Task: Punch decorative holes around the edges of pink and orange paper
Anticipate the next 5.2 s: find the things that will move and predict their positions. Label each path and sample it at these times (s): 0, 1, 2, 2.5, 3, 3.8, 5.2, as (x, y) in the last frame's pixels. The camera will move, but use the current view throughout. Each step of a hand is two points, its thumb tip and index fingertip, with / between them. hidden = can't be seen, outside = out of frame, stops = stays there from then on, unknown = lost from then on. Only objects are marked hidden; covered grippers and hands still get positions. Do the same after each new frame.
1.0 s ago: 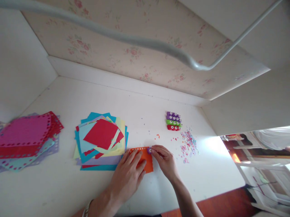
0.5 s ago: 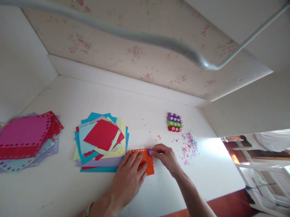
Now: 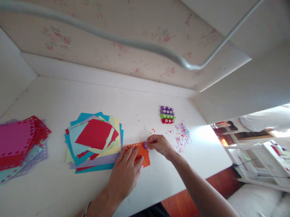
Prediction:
purple craft punch: (145, 145) (162, 131) (174, 109) stops
left hand: (143, 166)/(144, 157) (142, 163)/(145, 157) (143, 160)/(145, 154) (140, 160)/(144, 159) (142, 164)/(144, 164) (142, 164)/(143, 166) (141, 162)/(142, 165)
right hand: (146, 146)/(148, 146) (165, 130)/(163, 128) (180, 110)/(176, 105) (172, 144)/(168, 143) (162, 151)/(157, 152) (163, 141)/(159, 149) (163, 151)/(161, 151)

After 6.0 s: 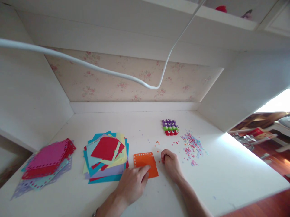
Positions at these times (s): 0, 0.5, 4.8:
left hand: (146, 173)/(151, 169) (145, 175)/(148, 178) (145, 175)/(147, 178)

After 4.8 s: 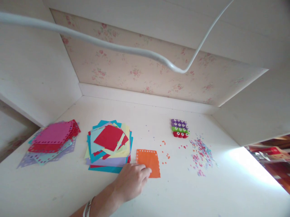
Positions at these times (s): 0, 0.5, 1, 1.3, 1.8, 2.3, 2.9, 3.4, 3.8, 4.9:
orange paper square: (148, 163) (148, 163) (148, 163) (148, 163) (148, 163) (148, 163) (148, 163) (148, 163) (148, 163) (159, 161)
bunch of purple, green and red craft punches: (180, 128) (180, 128) (181, 128) (177, 126) (153, 114) (144, 109) stops
red craft punch: (186, 136) (186, 136) (186, 135) (180, 134) (155, 120) (146, 115) (150, 115) stops
red craft punch: (181, 135) (181, 135) (182, 135) (175, 133) (151, 119) (142, 114) (146, 115) stops
left hand: (146, 174)/(148, 177) (159, 165)/(162, 163) (182, 140)/(171, 124) (180, 134)/(173, 120) (155, 121)/(151, 108) (145, 117)/(142, 103) (143, 143)/(144, 144) (136, 156)/(137, 156) (142, 167)/(143, 160) (139, 163)/(144, 159)

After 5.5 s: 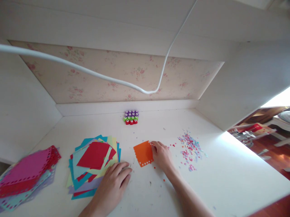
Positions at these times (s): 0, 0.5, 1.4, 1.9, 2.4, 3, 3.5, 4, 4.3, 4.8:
orange paper square: (144, 153) (149, 147) (148, 141) (143, 145) (141, 147) (140, 147) stops
red craft punch: (135, 122) (136, 121) (132, 144) (128, 152) stops
left hand: (128, 175)/(133, 172) (133, 127)/(135, 125) (134, 143)/(135, 143) (128, 155)/(129, 150) (128, 155)/(129, 150) (129, 157)/(130, 150) (129, 156)/(131, 150) (129, 156)/(130, 150) (129, 156)/(131, 150) (127, 149)/(130, 149)
right hand: (154, 146)/(149, 144) (160, 142)/(154, 139) (153, 142)/(151, 139) (148, 147)/(146, 143) (146, 148)/(144, 145) (144, 150)/(142, 146) (142, 155)/(139, 149) stops

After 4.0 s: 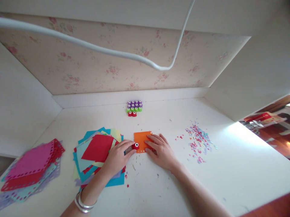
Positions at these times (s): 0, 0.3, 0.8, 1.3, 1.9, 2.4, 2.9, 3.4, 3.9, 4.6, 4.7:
orange paper square: (143, 142) (143, 142) (143, 142) (143, 142) (143, 142) (143, 142) (143, 142) (143, 142) (145, 142) (154, 133) (153, 133)
red craft punch: (135, 146) (136, 146) (135, 146) (136, 147) (135, 147) (129, 145) (152, 141) (178, 127) stops
red craft punch: (135, 114) (135, 114) (135, 114) (135, 114) (135, 114) (135, 114) (135, 114) (135, 114) (134, 114) (135, 130) (134, 134)
left hand: (135, 149)/(136, 143) (135, 149)/(136, 143) (133, 143)/(136, 143) (138, 143)/(137, 147) (139, 144)/(137, 147) (131, 148)/(133, 143) (147, 144)/(150, 133) (146, 148)/(150, 147) (128, 119)/(135, 113) (133, 131)/(138, 129) (133, 136)/(138, 133)
right hand: (148, 149)/(144, 143) (148, 149)/(144, 143) (148, 149)/(144, 143) (148, 150)/(144, 144) (148, 150)/(144, 144) (149, 149)/(145, 144) (153, 144)/(150, 138) (178, 127)/(180, 126) (149, 145)/(152, 134) (158, 138)/(154, 132) (156, 138)/(153, 133)

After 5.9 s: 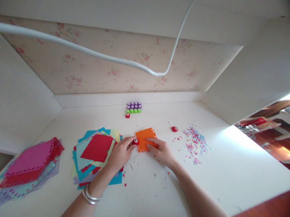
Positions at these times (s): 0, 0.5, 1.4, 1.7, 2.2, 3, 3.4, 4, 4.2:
left hand: (135, 145)/(137, 138) (134, 144)/(137, 140) (134, 143)/(137, 141) (136, 139)/(138, 140) (138, 143)/(136, 143) (137, 147)/(137, 141) (136, 146)/(138, 141) (131, 143)/(133, 138) (130, 142)/(131, 137)

